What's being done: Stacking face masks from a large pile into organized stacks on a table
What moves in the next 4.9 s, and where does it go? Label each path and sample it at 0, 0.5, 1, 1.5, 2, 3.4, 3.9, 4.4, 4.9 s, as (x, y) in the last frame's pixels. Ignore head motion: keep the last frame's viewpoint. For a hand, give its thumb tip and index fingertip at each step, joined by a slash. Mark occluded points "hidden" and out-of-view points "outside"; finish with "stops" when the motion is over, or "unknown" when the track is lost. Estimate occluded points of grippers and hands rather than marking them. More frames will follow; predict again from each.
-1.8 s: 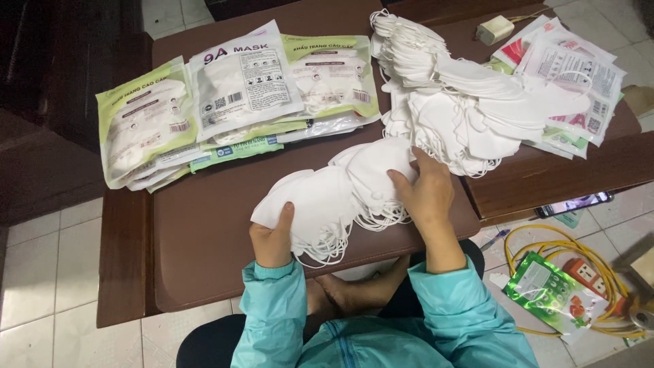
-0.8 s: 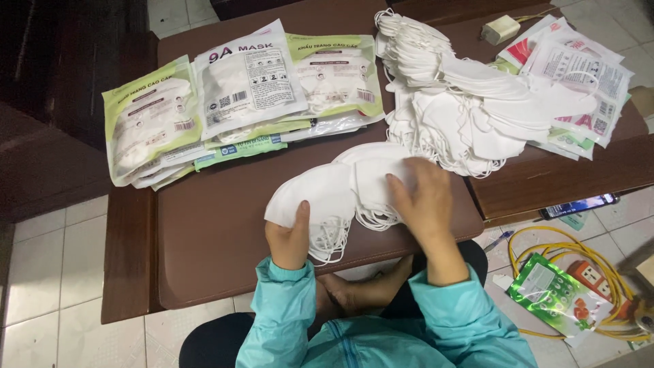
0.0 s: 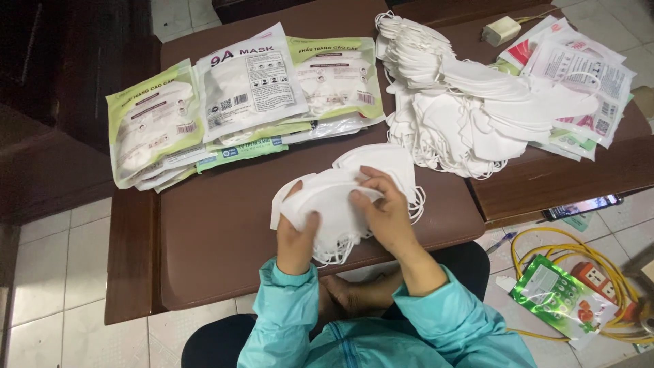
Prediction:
stack of white face masks: (310, 210) (306, 208) (312, 201) (309, 202) (315, 205) (321, 201) (328, 205) (327, 202) (321, 201)
white folded face mask: (327, 200) (335, 199) (316, 189) (308, 192) hidden hidden hidden hidden hidden
white folded face mask: hidden hidden (380, 173) (373, 176) (328, 194) hidden hidden hidden hidden
white folded face mask: hidden hidden hidden hidden hidden (384, 172) (391, 178) (344, 195) (338, 195)
left hand: (318, 210)/(302, 189) (339, 214)/(340, 209) (317, 202)/(318, 192) (311, 201)/(313, 192) (313, 203)/(283, 177) (317, 207)/(287, 183) (318, 207)/(324, 198) (323, 202)/(322, 203) (317, 202)/(314, 207)
right hand: (353, 193)/(361, 191) (349, 191)/(364, 161) (385, 168)/(398, 144) (394, 164)/(405, 158) (380, 167)/(395, 149) (397, 182)/(421, 156) (425, 177)/(426, 174) (379, 201)/(376, 184) (369, 209)/(364, 199)

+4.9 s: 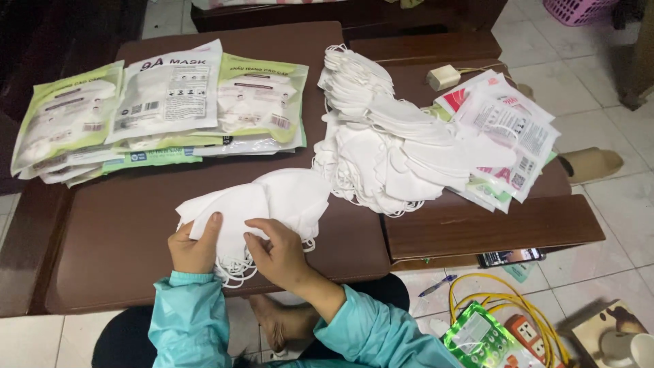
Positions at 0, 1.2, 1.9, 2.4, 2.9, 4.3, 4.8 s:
stack of white face masks: (225, 218) (212, 221) (204, 221) (208, 221) (213, 219) stops
white folded face mask: hidden (288, 193) (306, 220) (248, 214) (230, 210) hidden hidden
white folded face mask: hidden hidden hidden hidden (285, 196) (228, 218) (224, 215)
left hand: (219, 219)/(216, 224) (213, 212)/(207, 215) (204, 214)/(202, 218) (219, 218)/(222, 216) (211, 214)/(177, 180) (213, 221)/(189, 187) (210, 218)/(181, 185)
right hand: (248, 233)/(247, 222) (294, 199)/(323, 171) (325, 205)/(331, 197) (293, 201)/(298, 198) (285, 202)/(315, 179) (252, 208)/(253, 197) (297, 205)/(305, 196)

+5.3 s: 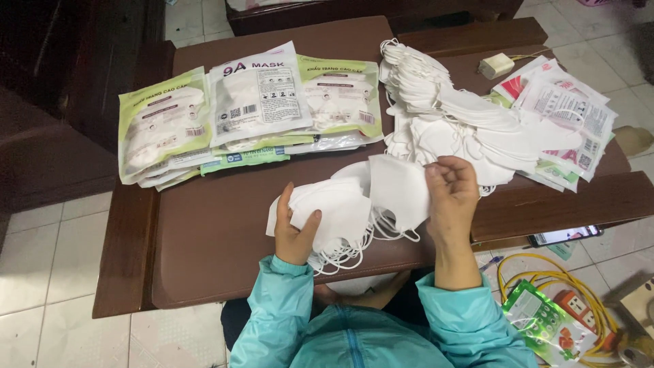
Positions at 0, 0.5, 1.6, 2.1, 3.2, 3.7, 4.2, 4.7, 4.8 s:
stack of white face masks: (322, 215) (317, 218) (321, 217) (336, 216) (485, 171) (364, 184) (307, 186) (307, 194) (303, 196)
small loose pile of white face masks: (360, 184) (360, 184) (360, 184) (360, 184) (400, 182) (407, 180) stops
white folded face mask: (399, 189) (362, 206) hidden hidden hidden hidden hidden hidden hidden
white folded face mask: hidden hidden (361, 198) (344, 209) hidden hidden hidden hidden hidden
left hand: (315, 211)/(287, 184) (317, 212)/(286, 185) (306, 207)/(281, 186) (318, 207)/(293, 181) (406, 197)/(381, 167) (331, 242)/(305, 184) (321, 211)/(286, 172) (312, 208)/(287, 191) (314, 207)/(292, 189)
right hand: (433, 167)/(443, 162) (390, 174)/(395, 170) (389, 189)/(395, 175) (368, 237)/(371, 194) (488, 189)/(492, 181) (378, 207)/(382, 200) (317, 211)/(322, 180) (322, 211)/(323, 184) (320, 211)/(320, 190)

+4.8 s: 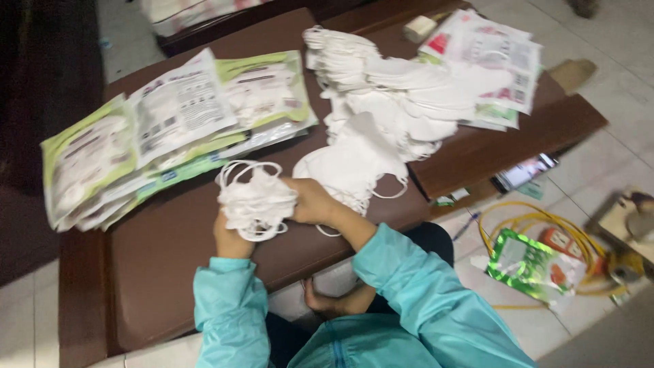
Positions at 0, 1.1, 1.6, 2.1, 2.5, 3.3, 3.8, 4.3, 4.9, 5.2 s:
stack of white face masks: (255, 202) (268, 207) (283, 214) (285, 217) (283, 215) (283, 218) (284, 217) (286, 215) (278, 209) (274, 216)
left hand: (271, 210)/(244, 198) (271, 212)/(254, 193) (282, 224)/(271, 205) (281, 228)/(273, 209) (278, 227)/(271, 209) (278, 227)/(271, 208) (279, 229)/(271, 208) (281, 226)/(273, 204) (279, 224)/(266, 205) (282, 230)/(257, 202)
right hand: (275, 212)/(270, 192) (300, 206)/(278, 193) (307, 195)/(300, 186) (309, 202)/(299, 187) (310, 201)/(302, 195) (309, 209)/(301, 200) (311, 205)/(303, 199) (312, 212)/(298, 176) (299, 213)/(292, 192) (292, 219)/(285, 200)

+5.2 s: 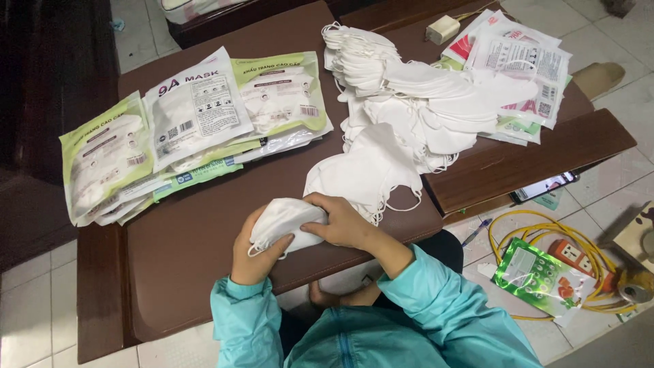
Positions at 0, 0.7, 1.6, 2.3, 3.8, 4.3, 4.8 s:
left hand: (293, 237)/(270, 207) (270, 198)/(267, 192) (272, 202)/(285, 190) (275, 204)/(286, 191) stops
right hand: (304, 227)/(298, 207) (288, 245)/(288, 203) (315, 210)/(312, 181) (301, 217)/(297, 205) (303, 228)/(300, 202) (303, 227)/(299, 202) (301, 222)/(298, 198)

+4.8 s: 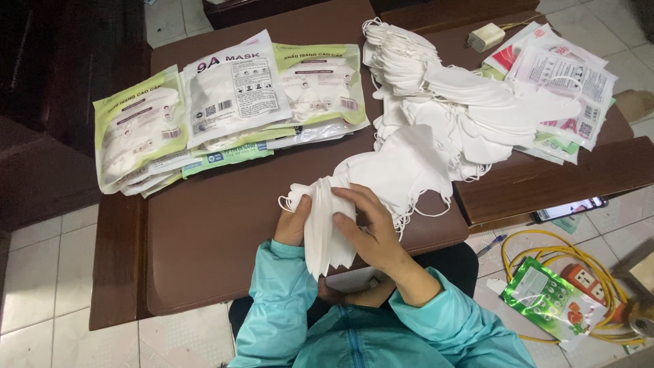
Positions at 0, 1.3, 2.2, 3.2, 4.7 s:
left hand: (310, 193)/(318, 184) (308, 192)/(316, 182) (309, 193)/(316, 184) (316, 189)/(324, 180) (372, 253)/(329, 181)
right hand: (338, 214)/(336, 189) (334, 220)/(334, 193) (342, 213)/(335, 185) (329, 227)/(334, 194) (323, 238)/(330, 213)

